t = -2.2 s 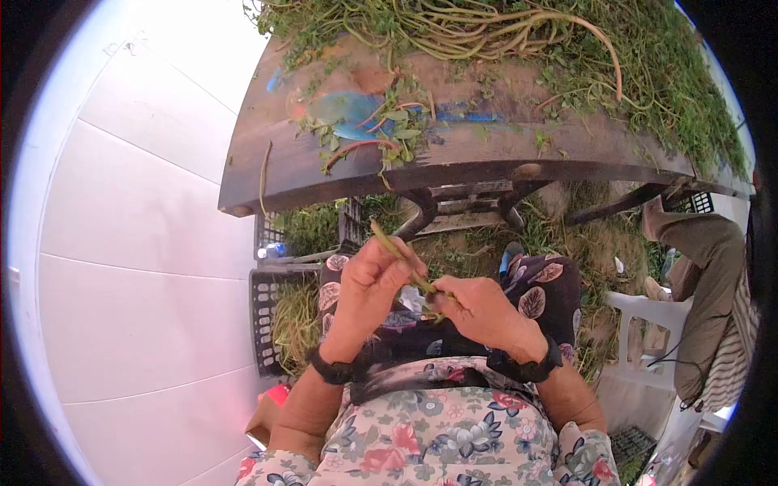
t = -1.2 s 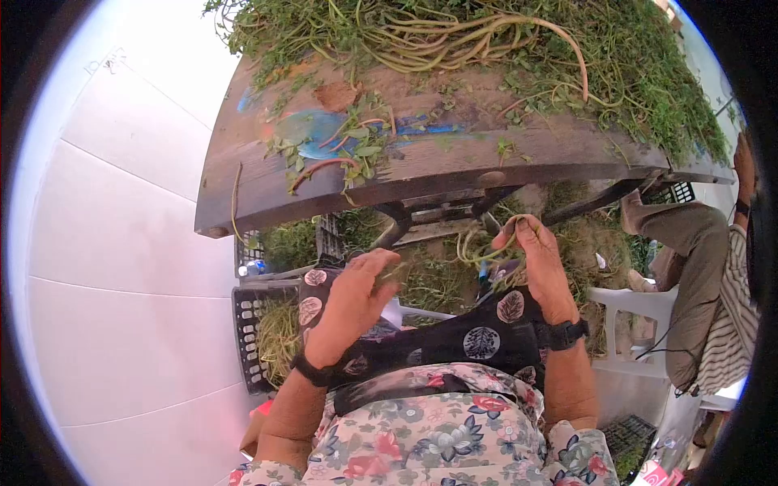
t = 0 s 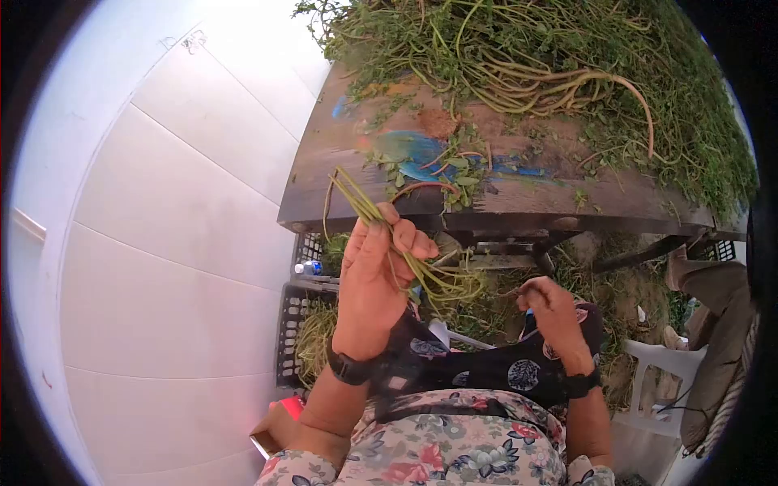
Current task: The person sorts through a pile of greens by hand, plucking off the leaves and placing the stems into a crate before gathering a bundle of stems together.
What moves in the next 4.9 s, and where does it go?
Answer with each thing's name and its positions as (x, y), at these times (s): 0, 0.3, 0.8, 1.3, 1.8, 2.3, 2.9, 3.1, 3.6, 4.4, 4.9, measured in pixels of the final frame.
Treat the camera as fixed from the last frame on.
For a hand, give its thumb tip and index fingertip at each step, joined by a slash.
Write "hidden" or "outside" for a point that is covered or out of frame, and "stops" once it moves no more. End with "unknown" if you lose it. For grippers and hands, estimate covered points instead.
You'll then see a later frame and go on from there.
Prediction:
small bunch of green stems: (395, 243) (417, 249) (418, 242) (427, 244) (395, 255) (404, 263) (389, 262) (393, 264) (380, 268) (370, 296) (371, 284)
left hand: (372, 220)/(391, 216) (390, 226)/(409, 219) (408, 233)/(417, 222) (427, 237)/(437, 227) (376, 227)/(388, 221) (393, 241)/(408, 238) (353, 218)/(365, 221) (357, 220)/(371, 224) (342, 221)/(359, 224) (335, 235)/(348, 242) (321, 221)/(334, 218)
right hand: (527, 292)/(523, 288) (519, 296)/(519, 278) (465, 306)/(471, 281) (479, 292)/(485, 276) (488, 315)/(478, 307) (497, 299)/(487, 301) (510, 293)/(502, 288) (482, 314)/(474, 301) (476, 325)/(471, 313) (464, 333)/(461, 320) (459, 333)/(459, 319)

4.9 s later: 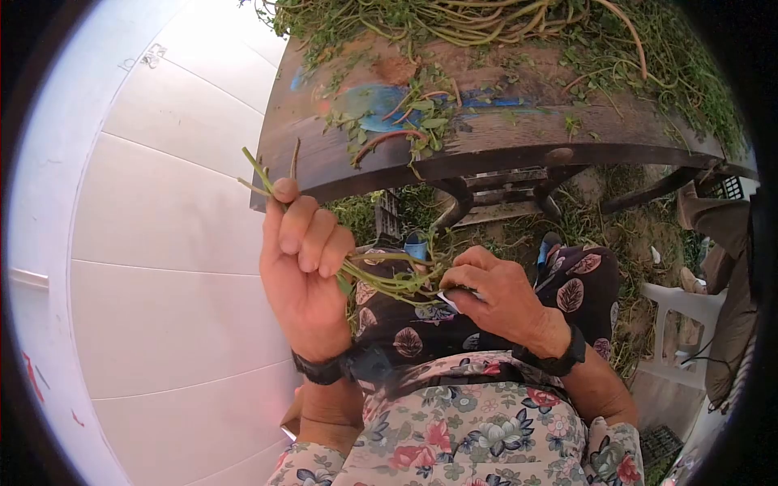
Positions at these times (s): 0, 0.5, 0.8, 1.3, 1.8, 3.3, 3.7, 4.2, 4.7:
small bunch of green stems: (338, 255) (327, 249) (330, 244) (346, 245) (318, 253) (327, 281) (328, 300) (325, 275) (317, 263)
left hand: (270, 197)/(276, 191) (255, 194)/(261, 190) (263, 194)/(268, 190) (278, 192)/(282, 183) (239, 198)/(244, 191) (261, 219)/(279, 268) (249, 240)/(275, 293) (254, 201)/(258, 237) (238, 208)/(246, 220)
right hand: (454, 296)/(451, 281) (506, 251)/(500, 249) (480, 268)/(468, 263) (430, 287)/(423, 262) (467, 277)/(459, 265) (525, 234)/(515, 236) (484, 277)/(473, 243) (452, 316)/(439, 287) (476, 296)/(464, 284)

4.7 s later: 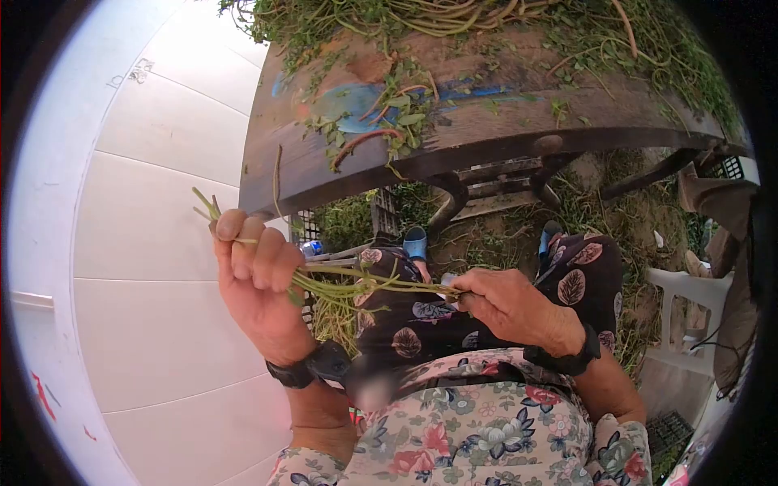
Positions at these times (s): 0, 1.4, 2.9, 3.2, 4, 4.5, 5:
small bunch of green stems: (298, 273) (421, 243) (345, 112) (268, 154) (271, 141) stops
thin brown stem piece: (276, 177) (276, 177) hidden (323, 161) (341, 169) stops
left hand: (217, 223)/(223, 236) (436, 245)/(456, 260) (357, 121)/(351, 87) (271, 144)/(295, 135) (272, 139)/(277, 125) (272, 135)/(292, 137) (278, 139)/(291, 127)
right hand: (467, 296)/(455, 285) (525, 227)/(522, 250) (568, 66)/(566, 53) (456, 57)/(467, 40) (372, 82)/(369, 62) (429, 130)/(409, 61) (430, 104)/(424, 75)

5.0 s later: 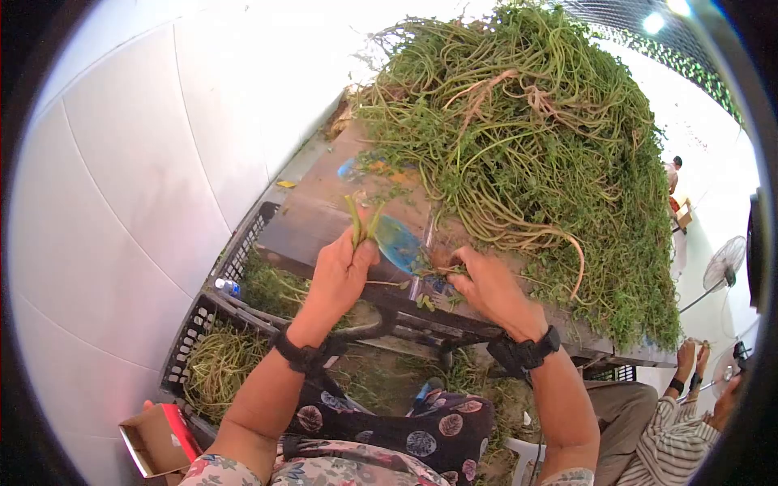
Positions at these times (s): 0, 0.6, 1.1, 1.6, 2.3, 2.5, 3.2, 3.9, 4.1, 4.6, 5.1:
small bunch of green stems: (362, 236) (414, 257) (356, 252) (360, 254) (365, 255) (365, 256) (361, 245) (363, 248) (363, 248) (366, 244) (451, 369)
clump of leaf and stem scraps: (440, 275) (448, 283) (437, 273) (430, 285) (426, 281) (428, 283) (438, 352) (523, 397) (522, 418) hidden hidden
left hand: (370, 239)/(374, 234) (427, 265)/(426, 266) (366, 255)/(375, 258) (371, 255)/(377, 257) (380, 260)/(380, 259) (379, 259)/(380, 259) (373, 250)/(377, 257) (374, 246)/(375, 251) (372, 245)/(373, 250) (378, 243)/(381, 262) (449, 389)/(456, 372)
right hand: (453, 280)/(459, 261) (457, 293)/(466, 260) (449, 277)/(463, 246) (443, 289)/(452, 277) (426, 290)/(442, 280) (429, 295)/(442, 286) (434, 355)/(430, 344) (530, 387)/(525, 386) (527, 409)/(524, 409) (515, 430)/(508, 437) (471, 394)/(464, 375)

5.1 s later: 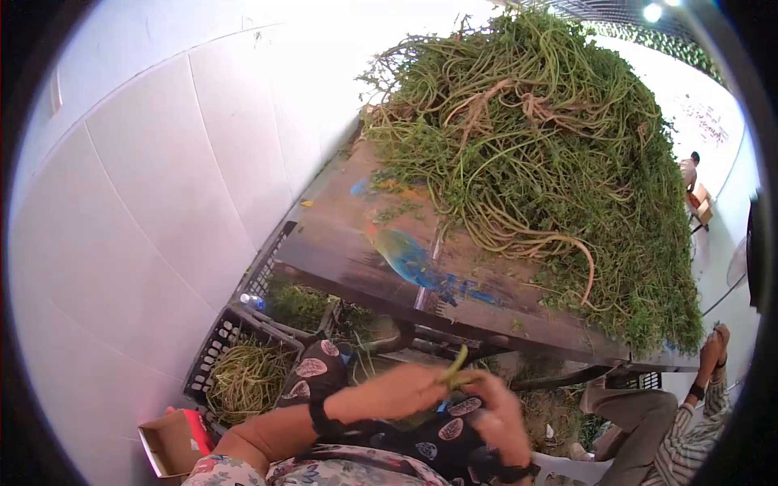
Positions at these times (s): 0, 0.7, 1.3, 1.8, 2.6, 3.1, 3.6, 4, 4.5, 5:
small bunch of green stems: (452, 374) (390, 320) (293, 246) (344, 232) (347, 237) (344, 244) (347, 244) (347, 243) (347, 245) (347, 251)
left hand: (448, 394)/(458, 378) (390, 333)/(391, 346) (305, 250)/(309, 254) (360, 240)/(360, 250) (363, 243)/(362, 255) (357, 246)/(360, 255) (359, 249)/(361, 256) (360, 249)/(362, 255) (360, 250)/(363, 254) (367, 257)/(362, 269)
right hand: (473, 400)/(468, 382) (491, 341)/(491, 320) (533, 290)/(530, 290) (536, 294)/(533, 291) (539, 293)/(535, 290) (541, 290)/(536, 290) (537, 290)/(534, 291) stops

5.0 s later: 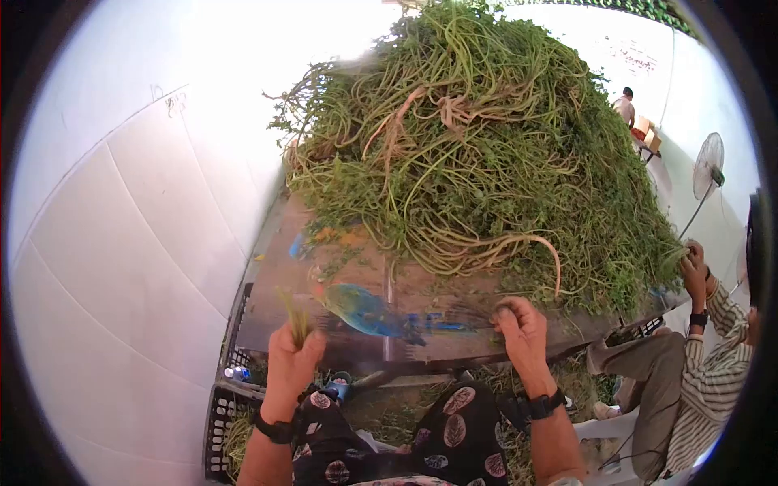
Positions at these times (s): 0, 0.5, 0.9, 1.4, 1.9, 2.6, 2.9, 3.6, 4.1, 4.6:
small bunch of green stems: (298, 328) (294, 322) (295, 321) (292, 320) (293, 323) (293, 324) (294, 323) (293, 325) (294, 325) (232, 332)
long leafy plant with pinkish root: (480, 253) (480, 253) (477, 252) (479, 256) (524, 272) (520, 253) (557, 239) (473, 288) (479, 276) (476, 271)
left hand: (318, 329)/(319, 340) (315, 320)/(316, 351) (315, 320)/(314, 351) (312, 319)/(313, 348) (313, 318)/(317, 347) (313, 318)/(316, 346) (313, 320)/(317, 346) (312, 320)/(317, 346) (313, 320)/(319, 346) (247, 331)/(263, 356)
right hand: (503, 310)/(499, 307) (520, 293)/(510, 293) (499, 251)/(499, 235) (502, 254)/(509, 246) (564, 283)/(570, 274) (555, 241)/(557, 246) (636, 203)/(626, 213) (495, 285)/(502, 274) (521, 253)/(517, 252) (501, 285)/(514, 265)

